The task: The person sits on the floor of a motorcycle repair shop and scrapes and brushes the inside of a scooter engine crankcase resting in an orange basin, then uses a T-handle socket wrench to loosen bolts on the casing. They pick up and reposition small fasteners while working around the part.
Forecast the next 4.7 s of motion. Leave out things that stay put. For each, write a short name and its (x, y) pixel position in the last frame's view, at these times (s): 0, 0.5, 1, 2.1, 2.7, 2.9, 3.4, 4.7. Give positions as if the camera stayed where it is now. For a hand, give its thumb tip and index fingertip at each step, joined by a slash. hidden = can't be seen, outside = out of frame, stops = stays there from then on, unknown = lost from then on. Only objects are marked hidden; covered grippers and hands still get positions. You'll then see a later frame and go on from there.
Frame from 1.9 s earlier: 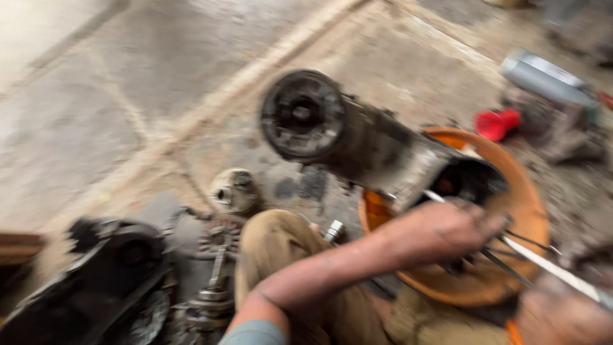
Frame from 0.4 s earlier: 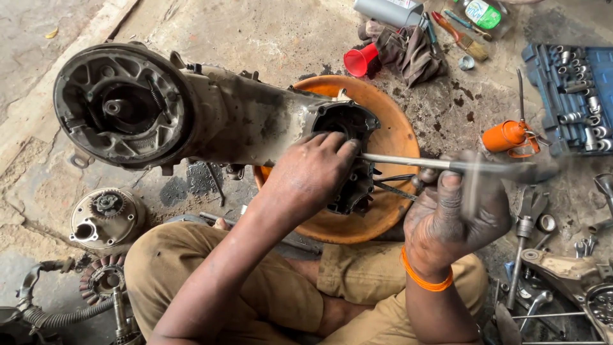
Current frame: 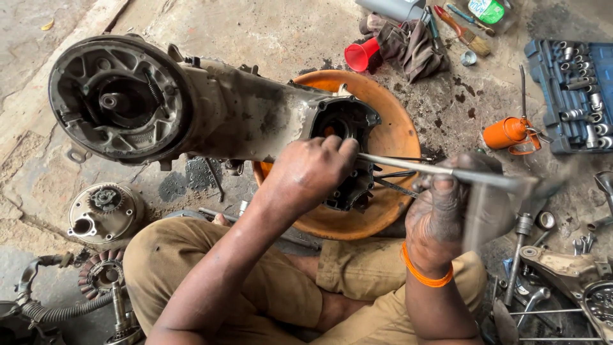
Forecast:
T-handle socket wrench: (455, 173) (461, 179) (462, 177) (472, 164) (478, 165) (477, 171) (476, 161) (459, 161)
left hand: (343, 161)/(342, 151) (348, 160)/(346, 151) (347, 164)/(349, 150) (337, 162)/(341, 154) (337, 157)/(341, 148) (343, 156)/(344, 141) (330, 150)/(334, 141) (308, 155)/(313, 134)
right hand: (447, 174)/(470, 157) (442, 179)/(463, 164) (444, 180)/(468, 162) (463, 163)/(483, 147) (467, 167)/(490, 151) (465, 172)/(495, 155) (462, 165)/(486, 145) (471, 163)/(488, 143)

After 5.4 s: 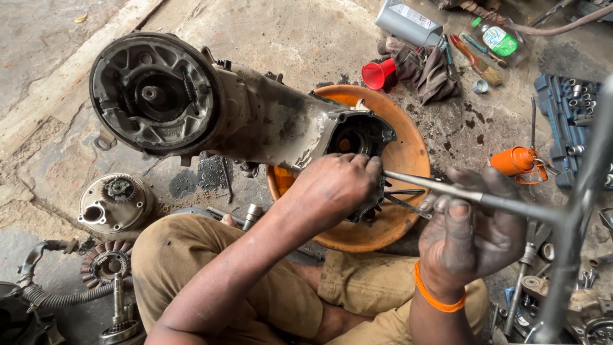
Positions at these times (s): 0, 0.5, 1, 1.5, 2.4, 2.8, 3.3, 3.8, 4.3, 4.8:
T-handle socket wrench: (484, 199) (480, 214) (478, 206) (477, 208) (484, 197) (485, 188) (477, 204) (471, 223) (464, 216) (455, 197)
left hand: (362, 178)/(363, 168) (368, 184)/(368, 174) (368, 176)/(372, 163) (371, 179)/(383, 152) (375, 176)/(389, 145) (374, 177)/(387, 144) (376, 178)/(398, 137) (377, 182)/(396, 145) (376, 184)/(395, 142) (334, 161)/(343, 139)
right hand: (461, 200)/(494, 178) (465, 203)/(490, 201) (466, 198)/(491, 199) (457, 200)/(477, 195) (463, 200)/(491, 183) (477, 198)/(507, 179) (482, 215)/(496, 185) (451, 223)/(468, 193) (434, 206)/(461, 193) (453, 205)/(469, 181)

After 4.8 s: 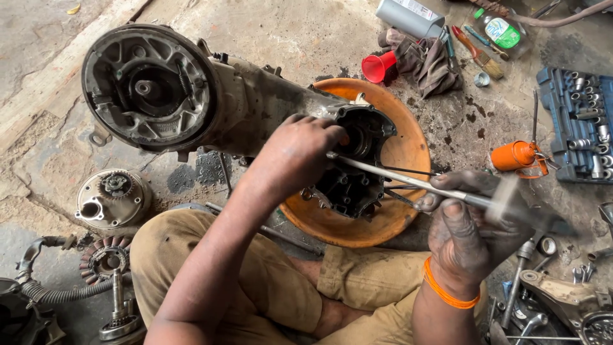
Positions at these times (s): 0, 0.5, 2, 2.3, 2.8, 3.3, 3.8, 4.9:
T-handle socket wrench: (455, 195) (475, 183) (467, 186) (463, 191) (462, 217) (425, 262) (331, 263) (329, 245)
left hand: (333, 158)/(343, 136) (326, 165)/(332, 154) (323, 172)/(334, 157) (319, 166)/(336, 156) (321, 168)/(334, 160) (329, 168)/(330, 165) (324, 166)/(324, 167) (334, 163)/(330, 155)
right hand: (453, 202)/(469, 179) (533, 234)/(561, 164) (476, 192)/(483, 179) (538, 236)/(539, 177) (554, 198)/(491, 215) (481, 194)/(441, 220) (375, 182)/(364, 181) (343, 162)/(352, 164)

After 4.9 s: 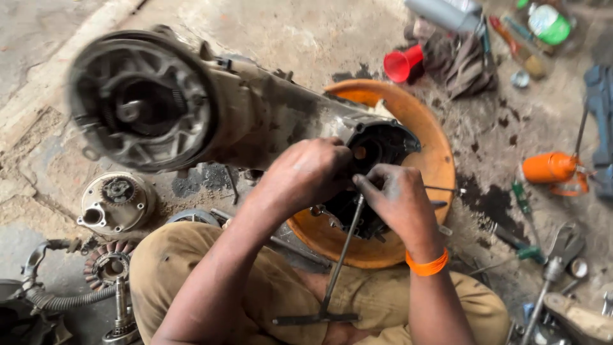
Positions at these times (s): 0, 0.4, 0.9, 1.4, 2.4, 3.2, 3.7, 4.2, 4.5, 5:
left hand: (347, 180)/(342, 169) (345, 181)/(342, 168) (337, 181)/(346, 160) (331, 185)/(358, 150) (331, 185)/(357, 149) (334, 183)/(343, 166) (329, 186)/(342, 167) (333, 186)/(340, 166) (330, 184)/(341, 164) (333, 183)/(343, 159)
right hand: (358, 175)/(368, 176) (357, 169)/(359, 163) (345, 188)/(343, 176) (341, 182)/(347, 166) (341, 182)/(346, 167) (344, 182)/(349, 166) (349, 182)/(345, 164) (339, 186)/(340, 168) (339, 187)/(339, 171) (332, 181)/(335, 166)

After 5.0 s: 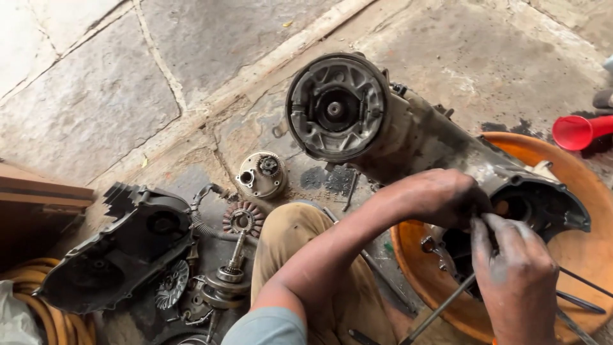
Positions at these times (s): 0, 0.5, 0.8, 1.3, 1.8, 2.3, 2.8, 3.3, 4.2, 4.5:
left hand: (468, 231)/(488, 213) (472, 231)/(491, 214) (474, 233)/(490, 215) (473, 228)/(488, 216) (470, 224)/(476, 214) (461, 222)/(472, 218) (462, 224)/(472, 221) (466, 226)/(477, 222) (465, 227)/(476, 219) (469, 229)/(482, 224)
right hand: (478, 227)/(488, 214) (482, 228)/(482, 215) (483, 233)/(483, 220) (481, 230)/(494, 214) (483, 229)/(491, 214) (477, 233)/(483, 222) (473, 231)/(491, 228) (470, 232)/(484, 232) (477, 237)/(487, 229) (480, 236)/(488, 228)

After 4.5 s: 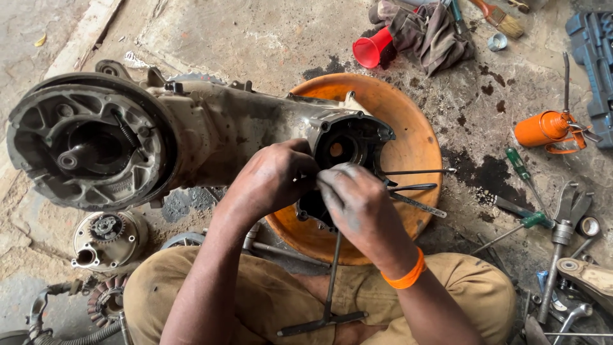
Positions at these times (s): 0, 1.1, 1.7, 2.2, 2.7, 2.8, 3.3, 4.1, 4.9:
T-handle socket wrench: (334, 265) (334, 265) (334, 265) (334, 265) (334, 265) (334, 265) (338, 260) (414, 214) (512, 198)
small metal part with bolt: (304, 176) (325, 134) (323, 131) hidden hidden hidden hidden hidden hidden
left hand: (312, 184)/(318, 173) (330, 148)/(331, 113) (333, 144)/(330, 115) (328, 147)/(329, 117) (330, 151)/(325, 118) (332, 154)/(326, 121) (330, 155)/(336, 123) (329, 143)/(332, 125) (334, 143)/(341, 112)
right hand: (320, 187)/(321, 177) (341, 141)/(338, 128) (329, 132)/(347, 133) (327, 132)/(349, 140) (331, 130)/(350, 139) (335, 137)/(353, 147) (318, 302)/(311, 291) (424, 216)/(420, 207) (508, 202)/(509, 181)

